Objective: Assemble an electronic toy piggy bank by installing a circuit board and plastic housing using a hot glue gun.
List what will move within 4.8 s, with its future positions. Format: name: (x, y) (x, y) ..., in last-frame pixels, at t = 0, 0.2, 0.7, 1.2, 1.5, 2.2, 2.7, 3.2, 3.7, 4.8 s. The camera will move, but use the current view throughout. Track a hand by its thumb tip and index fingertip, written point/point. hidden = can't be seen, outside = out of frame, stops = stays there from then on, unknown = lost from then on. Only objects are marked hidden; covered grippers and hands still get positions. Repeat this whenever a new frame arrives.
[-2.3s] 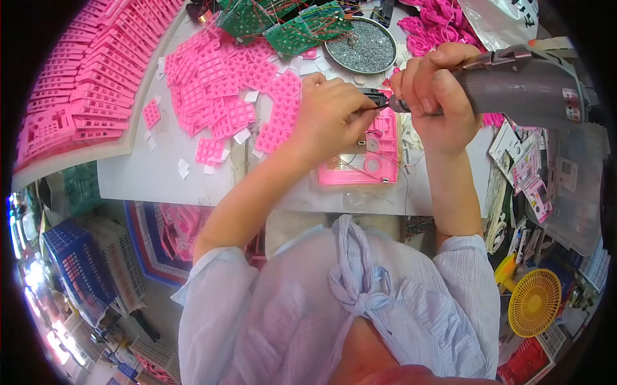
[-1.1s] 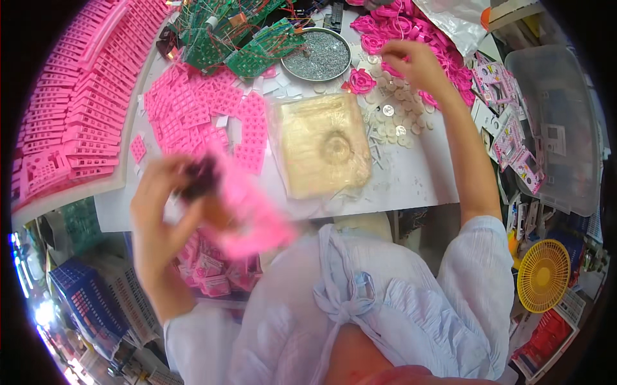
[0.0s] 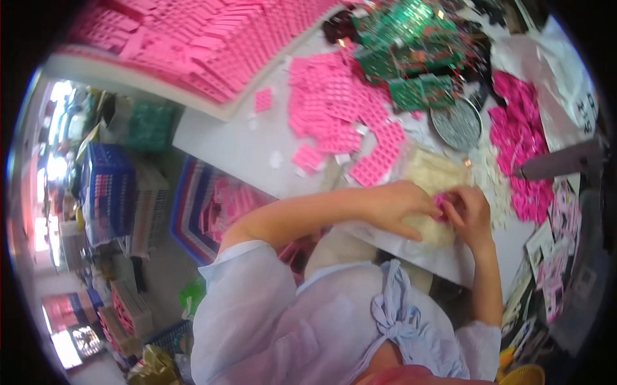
pink plastic housing panel: hidden hidden outside (439, 175) (398, 164) (434, 207) (426, 193) (435, 184) (435, 179) (423, 184)
Hello Kitty printed faceplate card: hidden hidden hidden hidden hidden (536, 283) (426, 192) (432, 191) (424, 190) (414, 202)
left hand: (413, 238)/(435, 217) (330, 30)/(321, 21) outside (401, 166)/(385, 108) (384, 156)/(378, 111) (414, 185)/(427, 189) (402, 183)/(415, 180) (425, 200)/(404, 128) (416, 214)/(395, 138) (403, 216)/(382, 149)
right hand: (449, 204)/(453, 195) (469, 215)/(472, 207) (471, 215)/(474, 209) (462, 195)/(461, 168) (523, 242)/(536, 228) (544, 292)/(554, 278) (456, 208)/(457, 176) (467, 205)/(474, 173) (479, 192)/(469, 171) (432, 228)/(452, 171)

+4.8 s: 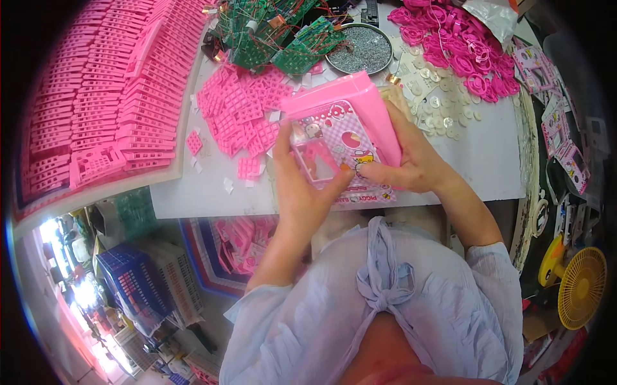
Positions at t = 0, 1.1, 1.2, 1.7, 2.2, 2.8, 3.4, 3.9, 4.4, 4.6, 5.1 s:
grey electric screwdriver: outside outside outside outside outside outside outside outside outside outside (461, 4)
pink plastic housing panel: (342, 133) (338, 110) (335, 109) (340, 93) (376, 140) (371, 131) stops
Hello Kitty printed faceplate card: (339, 156) (335, 120) (334, 118) (342, 104) hidden hidden hidden hidden hidden hidden hidden
small white plastic cam disc: hidden hidden hidden hidden hidden (428, 73) (397, 131) (394, 135) (385, 139) stops
left hand: (346, 173)/(287, 127) (294, 133)/(312, 131) (290, 130)/(310, 129) (267, 82)/(290, 76) (347, 191)/(358, 167) (378, 178)/(377, 152) (388, 141)/(392, 151) (378, 163)/(377, 149) (377, 163)/(376, 150) (377, 165)/(376, 148) (361, 70)/(355, 65)
right hand: (363, 173)/(352, 105) (390, 155)/(384, 118) (385, 155)/(379, 117) (394, 136)/(387, 100) (414, 136)/(399, 111) (432, 76)/(430, 65) (409, 138)/(404, 127) (401, 134)/(402, 126) (394, 137)/(395, 128) (392, 137)/(394, 129) (418, 99)/(421, 86)

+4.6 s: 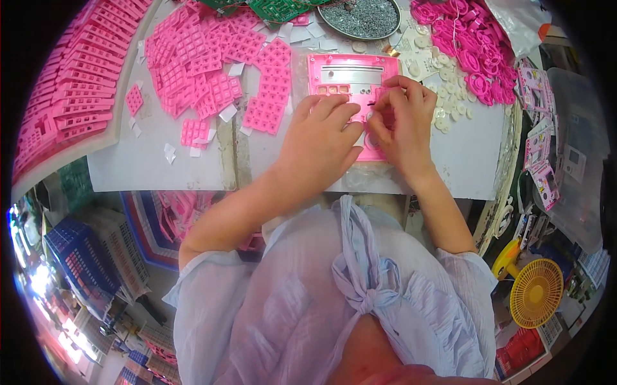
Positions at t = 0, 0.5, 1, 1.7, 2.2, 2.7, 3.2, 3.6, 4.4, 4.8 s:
grey electric screwdriver: outside (482, 5) (504, 26) (511, 145) (458, 130) (517, 77) (538, 38) stops
pink rubber keypad: (273, 86) (273, 86) (273, 86) (273, 86) (273, 86) (274, 85) (347, 152) (341, 103) (336, 104) (336, 104)
pink rubber keypad: (262, 116) (262, 116) (262, 116) (262, 116) (262, 116) (269, 117) (312, 150) (262, 119) stops
green and brown wired circuit board: hidden hidden hidden hidden hidden hidden (276, 4) (276, 4) outside outside
left hand: (355, 146)/(359, 126) (359, 33)/(351, 26) (366, 18)/(356, 17) (372, 131)/(371, 121) (363, 137)/(363, 132) (273, 86)/(268, 74) (314, 142)/(313, 131) (305, 143)/(301, 121) outside/(269, 9) (262, 2)/(257, 5)
right hand: (376, 116)/(381, 108) (421, 83)/(430, 71) outside (455, 134)/(446, 95) (384, 120)/(393, 105) (492, 74)/(479, 39) (351, 155)/(350, 122) (335, 94)/(336, 82) (333, 165)/(328, 104) (330, 162)/(323, 105)

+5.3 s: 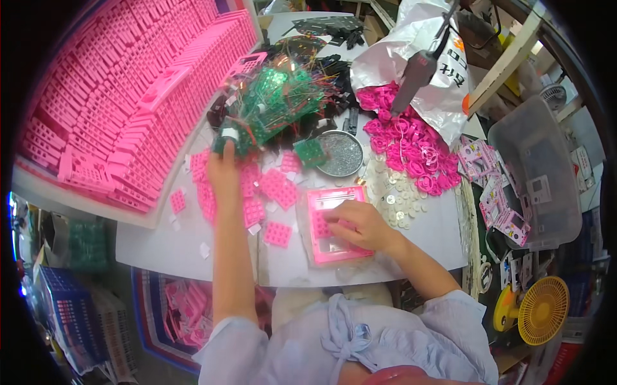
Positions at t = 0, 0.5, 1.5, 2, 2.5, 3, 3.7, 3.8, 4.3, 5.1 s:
green and brown wired circuit board: (234, 138) (268, 157) (232, 128) (251, 134) (250, 136) (251, 137) (253, 134) (254, 133) (259, 133) (253, 142)
left hand: (229, 144)/(226, 137) (263, 156)/(265, 156) (228, 131)/(233, 131) (245, 132)/(249, 135) (241, 131)/(244, 132) (244, 136)/(250, 137) (252, 133)/(255, 134) (254, 133)/(257, 134) (257, 135)/(261, 134) (248, 145)/(254, 141)
right hand: (333, 229)/(327, 217) (337, 230)/(334, 224) (333, 227)/(329, 222) (272, 157)/(274, 152) (278, 162)/(282, 151) (279, 153)/(278, 157) (280, 165)/(280, 158) (281, 162)/(282, 157) (277, 160)/(277, 154) (278, 166)/(282, 161)

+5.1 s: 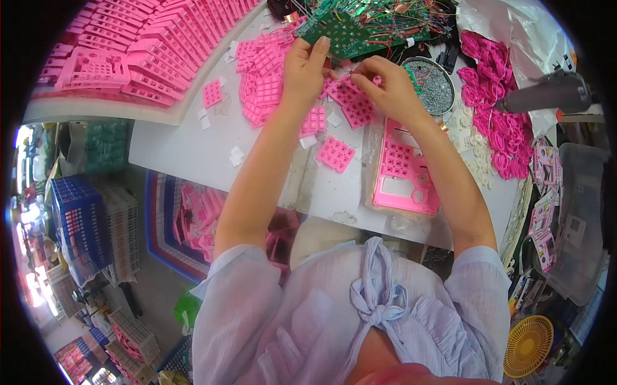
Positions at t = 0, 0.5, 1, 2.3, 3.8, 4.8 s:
green and brown wired circuit board: (336, 36) (341, 40) (340, 42) (420, 165) (390, 159) (408, 225)
left hand: (325, 39)/(332, 37) (329, 46)/(337, 47) (332, 46)/(337, 45) (381, 177)/(417, 163) (386, 166)/(401, 154) (388, 241)/(394, 226)
right hand: (354, 74)/(359, 70) (360, 65)/(358, 66) (358, 63)/(351, 64) (442, 174)/(426, 142) (414, 163)/(398, 155) (424, 224)/(416, 198)

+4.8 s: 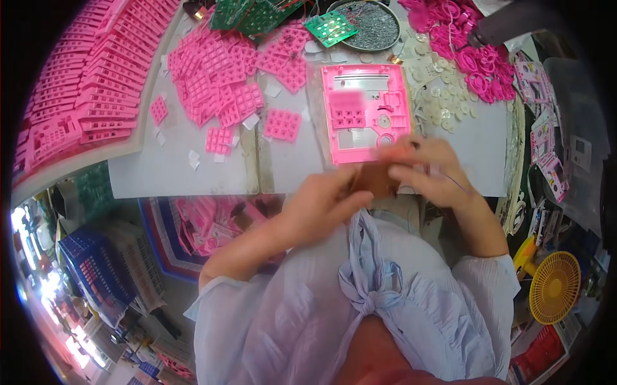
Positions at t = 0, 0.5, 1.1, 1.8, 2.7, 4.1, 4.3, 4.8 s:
grey electric screwdriver: (511, 23) (511, 23) (511, 23) (511, 23) hidden (520, 110) (514, 132) (511, 134)
green and brown wired circuit board: (378, 179) (408, 185) (404, 147) (356, 109) (348, 110) stops
left hand: (362, 202)/(365, 183) (356, 163)/(358, 106) (360, 183)/(368, 117) (310, 136)/(309, 107) (353, 157)/(348, 126) (372, 132)/(371, 126) (370, 144)/(365, 138) (370, 152)/(362, 148)
right hand: (393, 174)/(376, 147) (415, 177)/(405, 167) (411, 131)/(398, 117) (359, 94)/(348, 84) (476, 12)/outside (486, 106)/(482, 55) (473, 143)/(467, 90) (481, 154)/(478, 96)

